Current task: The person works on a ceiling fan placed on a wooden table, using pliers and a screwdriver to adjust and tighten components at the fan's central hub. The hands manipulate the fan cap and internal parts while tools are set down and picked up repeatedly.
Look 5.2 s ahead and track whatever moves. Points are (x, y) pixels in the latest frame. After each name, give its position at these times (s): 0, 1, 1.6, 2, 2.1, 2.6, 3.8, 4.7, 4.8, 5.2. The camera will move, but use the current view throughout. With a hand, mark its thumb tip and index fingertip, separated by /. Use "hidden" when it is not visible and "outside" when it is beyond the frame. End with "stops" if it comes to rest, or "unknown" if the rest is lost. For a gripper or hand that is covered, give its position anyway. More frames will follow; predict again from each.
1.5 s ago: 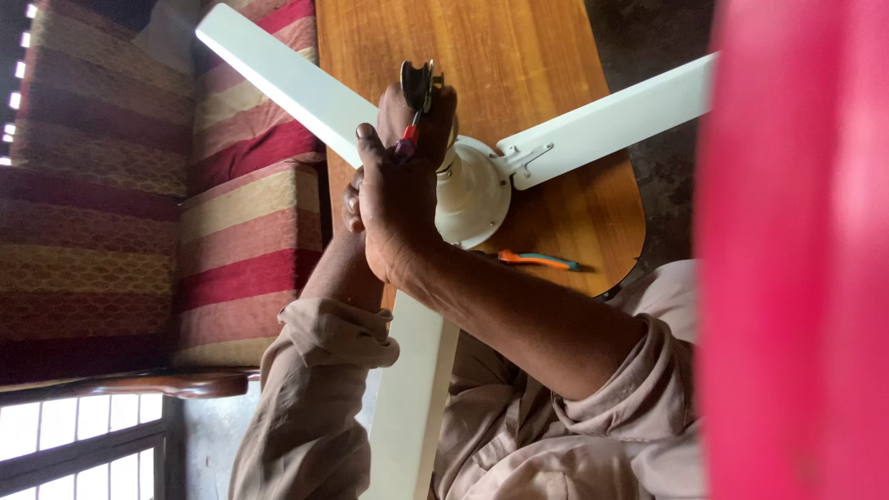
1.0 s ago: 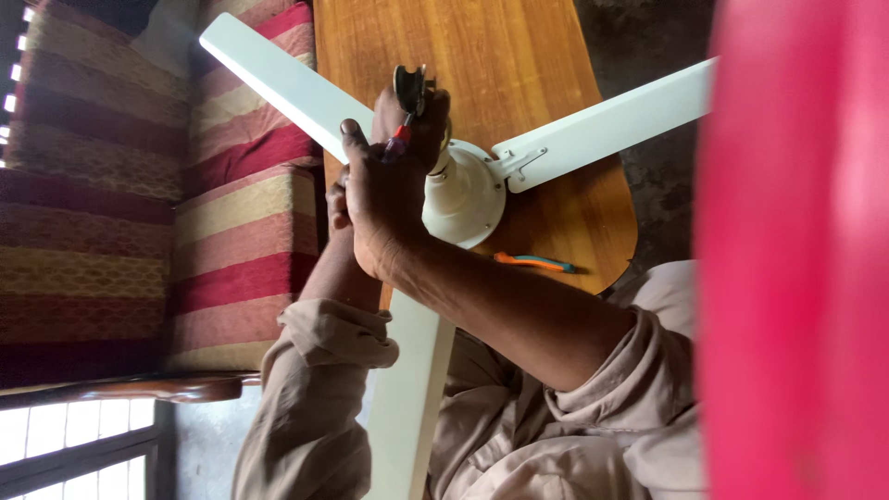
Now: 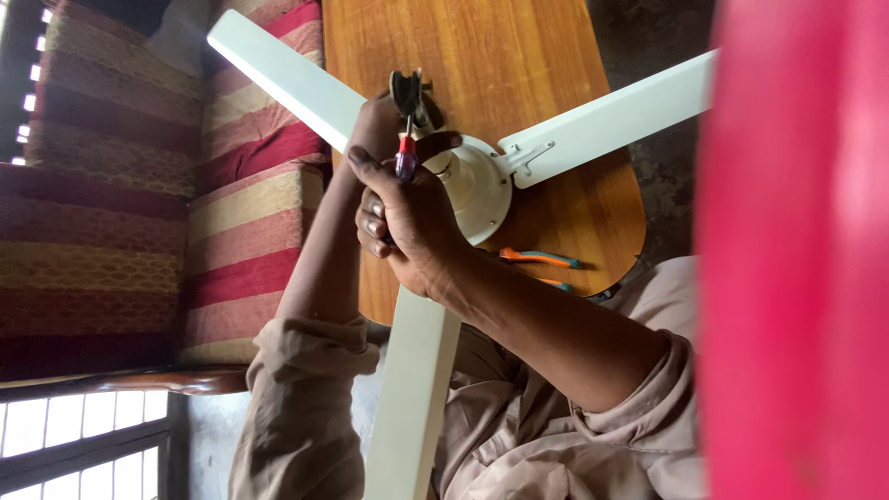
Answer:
screwdriver with purple and red handle: (406, 147) (440, 193) (432, 164) (409, 159) (404, 162) (397, 159) (378, 136) (358, 201) (407, 238) (585, 212)
left hand: (427, 128)/(426, 108) (452, 114)/(426, 140) (431, 113)/(417, 147) (419, 121)/(410, 145) (419, 127)/(408, 151) (386, 225)/(359, 224) (396, 160)/(384, 165) (409, 113)/(396, 137) (418, 107)/(402, 137) (453, 107)/(425, 127)
right hand: (354, 157)/(384, 186) (408, 233)/(438, 238) (404, 204)/(438, 210) (382, 169)/(404, 206) (377, 168)/(390, 209) (361, 155)/(381, 163) (327, 126)/(315, 155) (296, 248)/(333, 293) (379, 273)/(408, 291) (572, 222)/(596, 217)

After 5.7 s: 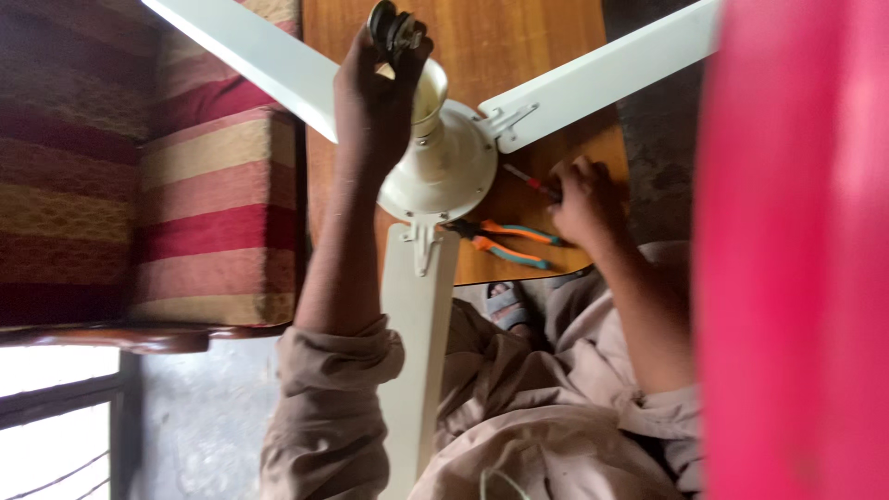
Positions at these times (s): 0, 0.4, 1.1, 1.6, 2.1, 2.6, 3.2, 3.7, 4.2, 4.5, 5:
white three-blade ceiling fan: (436, 161) (429, 161) (426, 154) (431, 158) (420, 158) (428, 157) (422, 159) (422, 160) (423, 160) (423, 160) (408, 162)
pliers with orange and teal handles: (497, 239) (497, 239) (497, 239) (497, 239) (494, 252) (462, 238) (495, 229) (523, 241) (517, 219) (504, 226) (504, 226)
left hand: (420, 50)/(403, 24) (419, 63)/(404, 33) (417, 70)/(366, 5) (392, 34)/(367, 0) (358, 37)/(380, 6) (366, 36)/(377, 24) (369, 46)/(368, 33) (332, 28)/(353, 41) (346, 49)/(354, 36) (314, 24)/(356, 39) (301, 16)/(351, 27)
right hand: (550, 206)/(554, 180) (547, 211)/(549, 177) (506, 264)/(504, 212) (506, 267)/(503, 218) (513, 260)/(520, 234) (530, 225)/(497, 196) (524, 240)/(527, 200) (561, 250)/(556, 214) (523, 248)/(542, 198) (521, 249)/(538, 211) (390, 95)/(391, 65)

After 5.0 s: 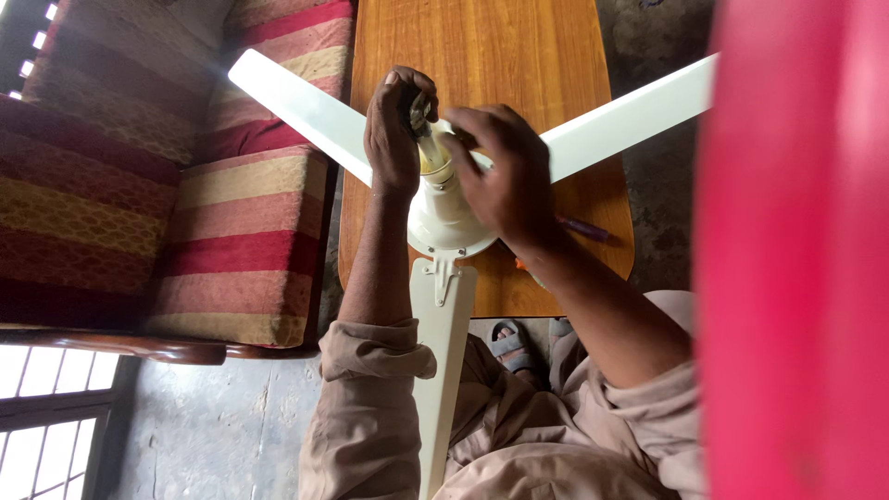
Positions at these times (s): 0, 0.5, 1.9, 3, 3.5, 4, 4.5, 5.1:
left hand: (385, 78)/(420, 90) (386, 80)/(427, 83) (406, 68)/(439, 76) (445, 122)/(447, 85) (466, 128)/(456, 87) (462, 110)/(450, 74) (465, 112)/(455, 81) (467, 111)/(454, 72)
right hand: (448, 144)/(454, 121) (432, 100)/(439, 107) (443, 102)/(445, 103) (444, 89)/(434, 59) (449, 81)/(442, 64) (449, 117)/(461, 91) (453, 91)/(459, 104) (455, 112)/(469, 88)

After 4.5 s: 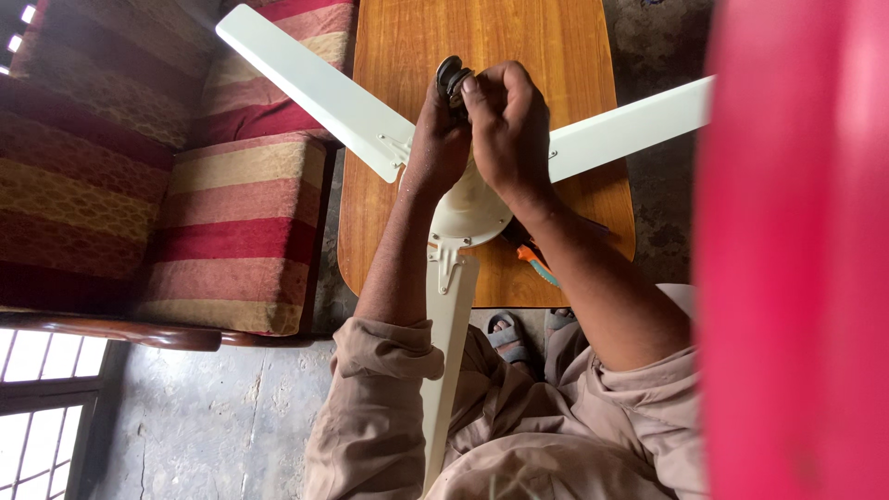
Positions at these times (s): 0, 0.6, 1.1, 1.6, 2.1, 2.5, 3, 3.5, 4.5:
right hand: (471, 79)/(475, 93) (471, 100)/(488, 76) (469, 91)/(481, 84) (477, 75)/(469, 102) (469, 101)/(484, 85) (472, 90)/(482, 94) (479, 78)/(480, 101) (471, 87)/(476, 101) (459, 87)/(475, 90)

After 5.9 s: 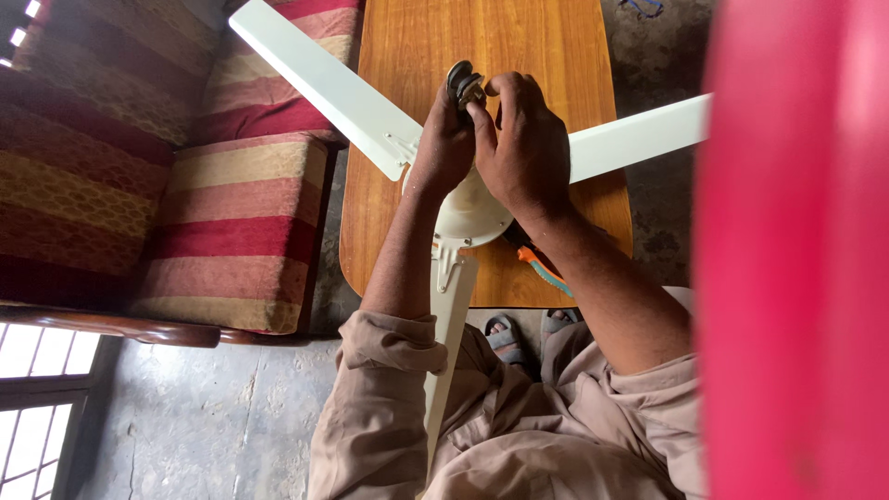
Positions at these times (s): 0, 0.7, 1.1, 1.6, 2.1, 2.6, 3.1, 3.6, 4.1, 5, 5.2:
left hand: (480, 106)/(468, 73) (484, 116)/(476, 89) (486, 110)/(476, 80) (485, 117)/(477, 86) (491, 111)/(475, 74) (491, 114)/(485, 83) (488, 113)/(479, 83) (492, 109)/(481, 80) (485, 113)/(477, 79) (482, 103)/(478, 82) (484, 104)/(472, 74)
right hand: (472, 104)/(495, 89) (479, 93)/(474, 114) (474, 103)/(491, 99) (481, 92)/(476, 116) (479, 103)/(493, 95) (487, 93)/(482, 112) (482, 95)/(485, 106) (481, 92)/(490, 99) (483, 96)/(477, 115) (480, 88)/(482, 99) (474, 97)/(486, 95)

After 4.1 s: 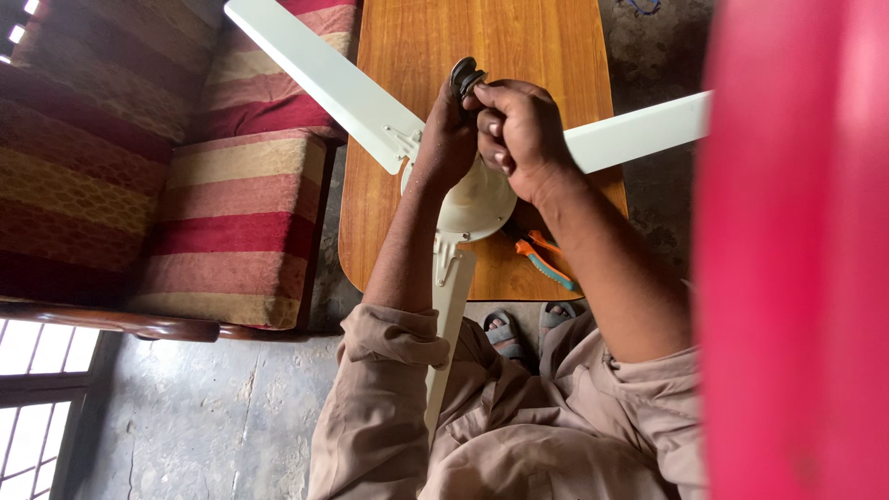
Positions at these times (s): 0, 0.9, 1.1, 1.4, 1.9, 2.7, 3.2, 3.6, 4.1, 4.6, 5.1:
right hand: (482, 90)/(477, 109) (479, 82)/(481, 94) (473, 91)/(486, 89) (478, 81)/(481, 97) (478, 89)/(490, 89) (471, 92)/(489, 92) (482, 89)/(476, 110) (475, 93)/(488, 88) (488, 84)/(482, 102) (483, 82)/(490, 90) (494, 90)/(481, 108)

